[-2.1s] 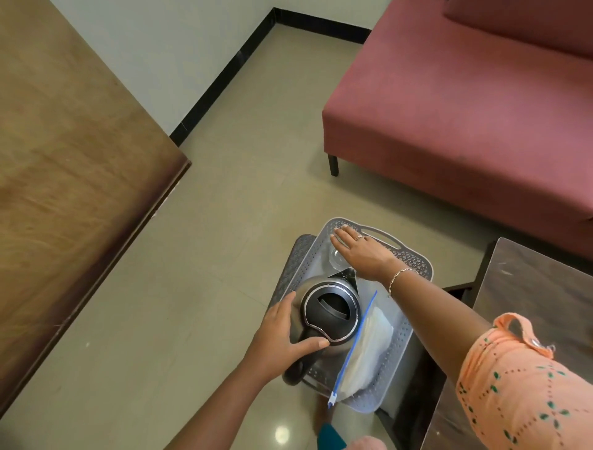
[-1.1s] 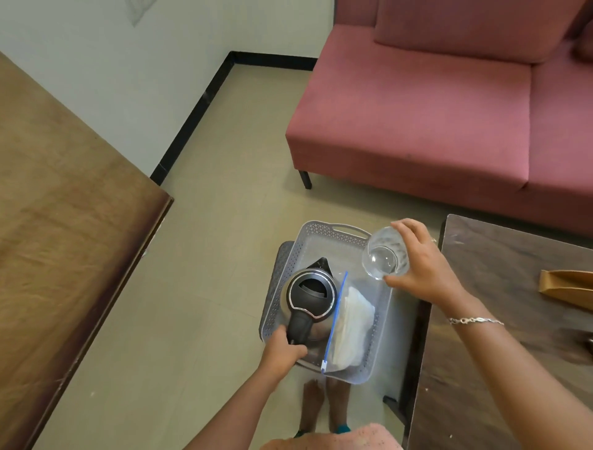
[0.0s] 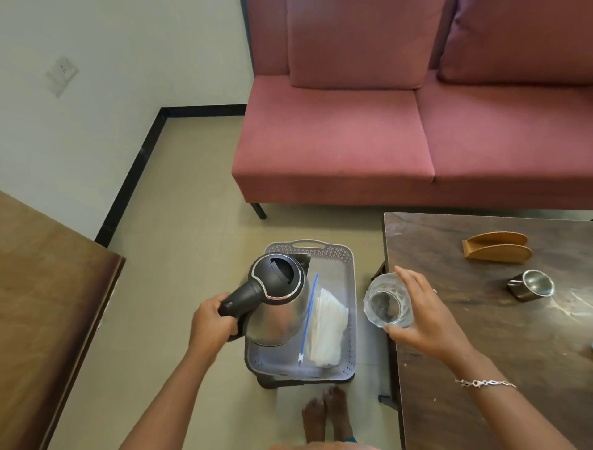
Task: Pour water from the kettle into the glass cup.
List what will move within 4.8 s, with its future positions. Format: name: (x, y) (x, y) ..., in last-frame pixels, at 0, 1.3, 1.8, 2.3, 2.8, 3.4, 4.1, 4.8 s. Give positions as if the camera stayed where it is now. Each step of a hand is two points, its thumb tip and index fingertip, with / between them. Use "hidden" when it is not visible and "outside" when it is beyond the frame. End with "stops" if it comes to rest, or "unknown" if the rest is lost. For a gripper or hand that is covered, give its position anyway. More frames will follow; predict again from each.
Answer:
steel electric kettle with black handle: (273, 299) (440, 320) (482, 334) (480, 336) (491, 335) (515, 336) (522, 328) (517, 319)
clear glass cup: (388, 301) (491, 327) (505, 339) (509, 346) (512, 346) (514, 345) (512, 338) (510, 334)
left hand: (231, 328)/(243, 307) (410, 287)/(419, 282) (471, 287)/(482, 289) (477, 286)/(485, 280) (495, 287)/(504, 283) (510, 288)/(539, 293) (515, 281)/(551, 285) (514, 270)/(549, 277)
right hand: (386, 326)/(395, 266) (474, 347)/(485, 280) (488, 360)/(497, 291) (492, 366)/(500, 297) (498, 365)/(505, 299) (501, 367)/(507, 301) (499, 363)/(504, 298) (500, 359)/(504, 295)

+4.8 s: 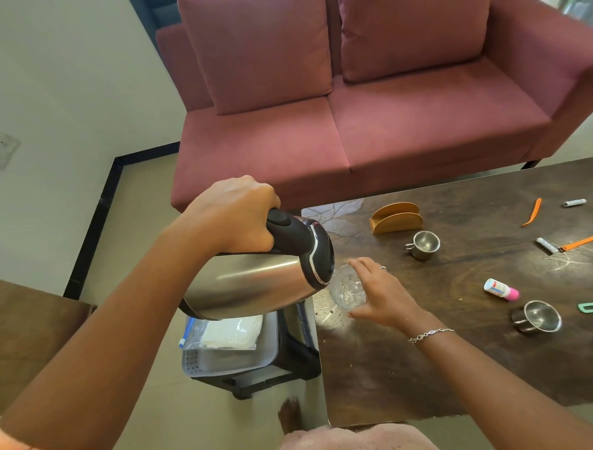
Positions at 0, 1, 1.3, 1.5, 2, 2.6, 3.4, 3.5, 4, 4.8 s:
steel electric kettle with black handle: (261, 268) (260, 275) (261, 277) (262, 277) (260, 284) stops
clear glass cup: (347, 287) (351, 294) (351, 294) (351, 294) (348, 295) (347, 296) (347, 297) (347, 299) (346, 299) (341, 299)
left hand: (257, 232)/(258, 232) (258, 233)/(258, 231) (259, 233)/(258, 232) (259, 232)/(260, 233) (259, 237)/(257, 234) (260, 239)/(259, 236) (263, 239)/(263, 236) (264, 239)/(263, 237) stops
right hand: (346, 310)/(346, 256) (350, 317)/(350, 263) (349, 318)/(351, 263) (349, 318)/(350, 263) (347, 319)/(348, 265) (348, 319)/(346, 266) (347, 321)/(347, 268) (347, 322)/(347, 269) (345, 323)/(346, 270) (340, 321)/(340, 269)

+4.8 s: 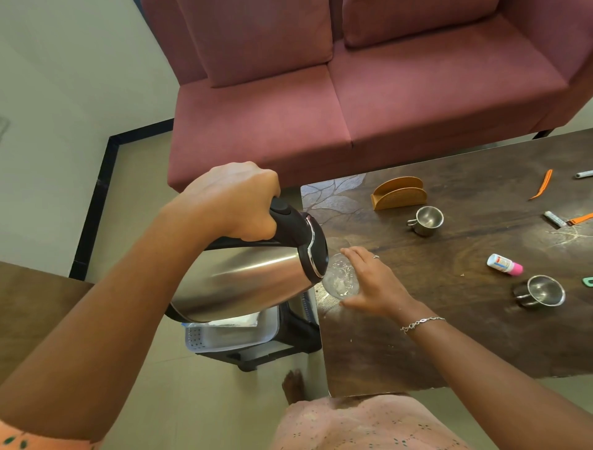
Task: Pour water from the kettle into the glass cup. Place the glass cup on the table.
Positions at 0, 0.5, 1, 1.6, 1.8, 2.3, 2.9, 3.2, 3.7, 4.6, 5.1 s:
steel electric kettle with black handle: (252, 267) (247, 263) (240, 271) (199, 242) (205, 240) (240, 248) (235, 258) (236, 261) (226, 255) stops
clear glass cup: (340, 276) (338, 270) (331, 265) (297, 273) (284, 271) (269, 256) (267, 253) (265, 250) (278, 245) (466, 218) (492, 175)
left hand: (255, 220)/(257, 218) (234, 221)/(237, 219) (195, 262)/(199, 250) (135, 253)/(134, 228) (150, 251)/(149, 229) (193, 245)/(197, 236) (183, 262)/(188, 248) (179, 265)/(185, 252) (192, 242)/(176, 227) (438, 206)/(431, 208) (473, 168)/(459, 175)
right hand: (339, 298)/(340, 246) (337, 294)/(338, 239) (329, 289)/(329, 233) (298, 297)/(297, 243) (287, 296)/(288, 243) (274, 285)/(277, 237) (274, 281)/(277, 235) (270, 279)/(276, 234) (279, 271)/(289, 223) (461, 240)/(467, 199) (481, 194)/(497, 160)

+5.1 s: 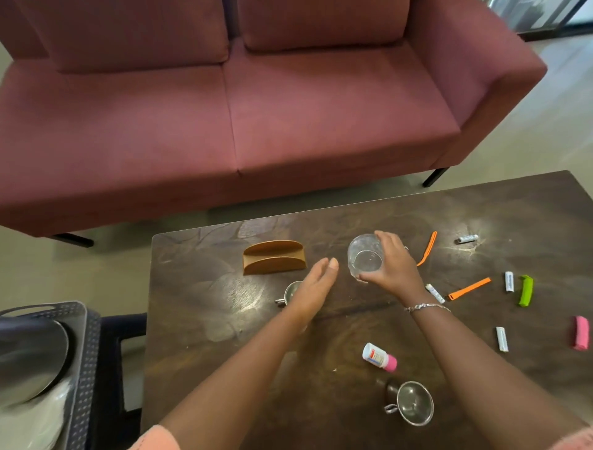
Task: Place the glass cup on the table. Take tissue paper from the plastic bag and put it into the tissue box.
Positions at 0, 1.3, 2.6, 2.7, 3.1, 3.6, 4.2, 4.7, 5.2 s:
steel electric kettle with black handle: (26, 357) (26, 357) (26, 357) (26, 357) (26, 357) (26, 357) (26, 357) outside outside
clear plastic bag with blue zipper: (30, 419) (30, 419) (30, 419) (30, 419) (7, 435) outside outside outside outside
left hand: (336, 259)/(329, 255) (239, 321)/(236, 307) outside outside outside outside outside outside outside
right hand: (356, 276)/(376, 232) (312, 292)/(327, 252) outside outside outside/(10, 385) outside outside outside outside

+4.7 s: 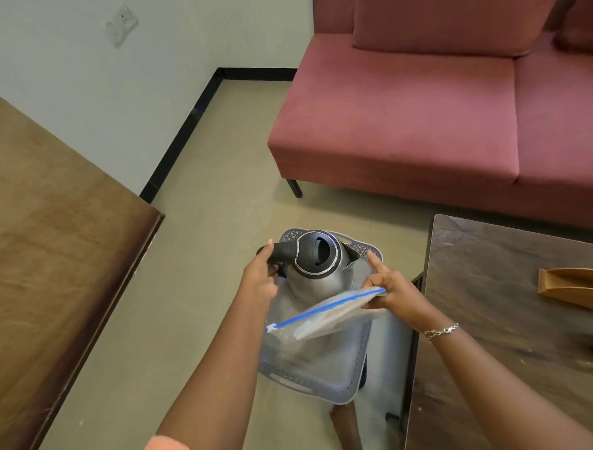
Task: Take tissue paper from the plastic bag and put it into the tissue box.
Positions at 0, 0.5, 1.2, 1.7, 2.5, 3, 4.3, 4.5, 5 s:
steel electric kettle with black handle: (315, 264) (320, 253) (319, 259) stops
clear plastic bag with blue zipper: (326, 315) (321, 299) (353, 295) (561, 358) outside outside outside outside outside
left hand: (277, 241)/(283, 252) (287, 223)/(287, 238) (335, 248)/(336, 248) (455, 324)/(467, 310) outside outside outside outside outside
right hand: (359, 307)/(361, 303) (351, 295)/(353, 289) (383, 299)/(383, 294) outside outside outside outside outside outside

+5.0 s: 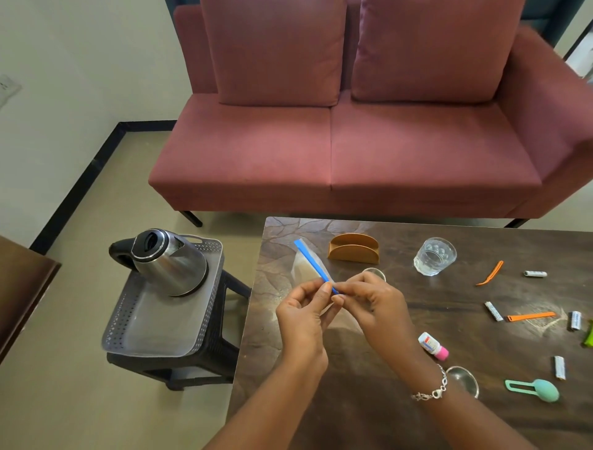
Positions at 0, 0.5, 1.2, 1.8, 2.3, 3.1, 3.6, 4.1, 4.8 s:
clear plastic bag with blue zipper: (326, 283) (339, 302) (338, 308) (328, 311) (312, 304) (317, 314) (314, 325) (314, 321) (310, 317)
white tissue paper: hidden hidden hidden (326, 306) (316, 309) (321, 308) (320, 313) (319, 306) (338, 288)
left hand: (328, 285)/(328, 281) (330, 291)/(334, 289) (333, 295)/(336, 291) (300, 307)/(301, 307) (300, 293)/(310, 289) (301, 297)/(309, 293) (296, 299)/(306, 294) (289, 296)/(298, 292) (286, 290)/(293, 283)
right hand: (334, 295)/(330, 283) (338, 292)/(330, 288) (340, 299)/(331, 292) (362, 289)/(355, 287) (331, 306)/(332, 321) (336, 330)/(322, 313) (326, 327)/(311, 310) (320, 318)/(320, 317) (360, 276)/(347, 277)

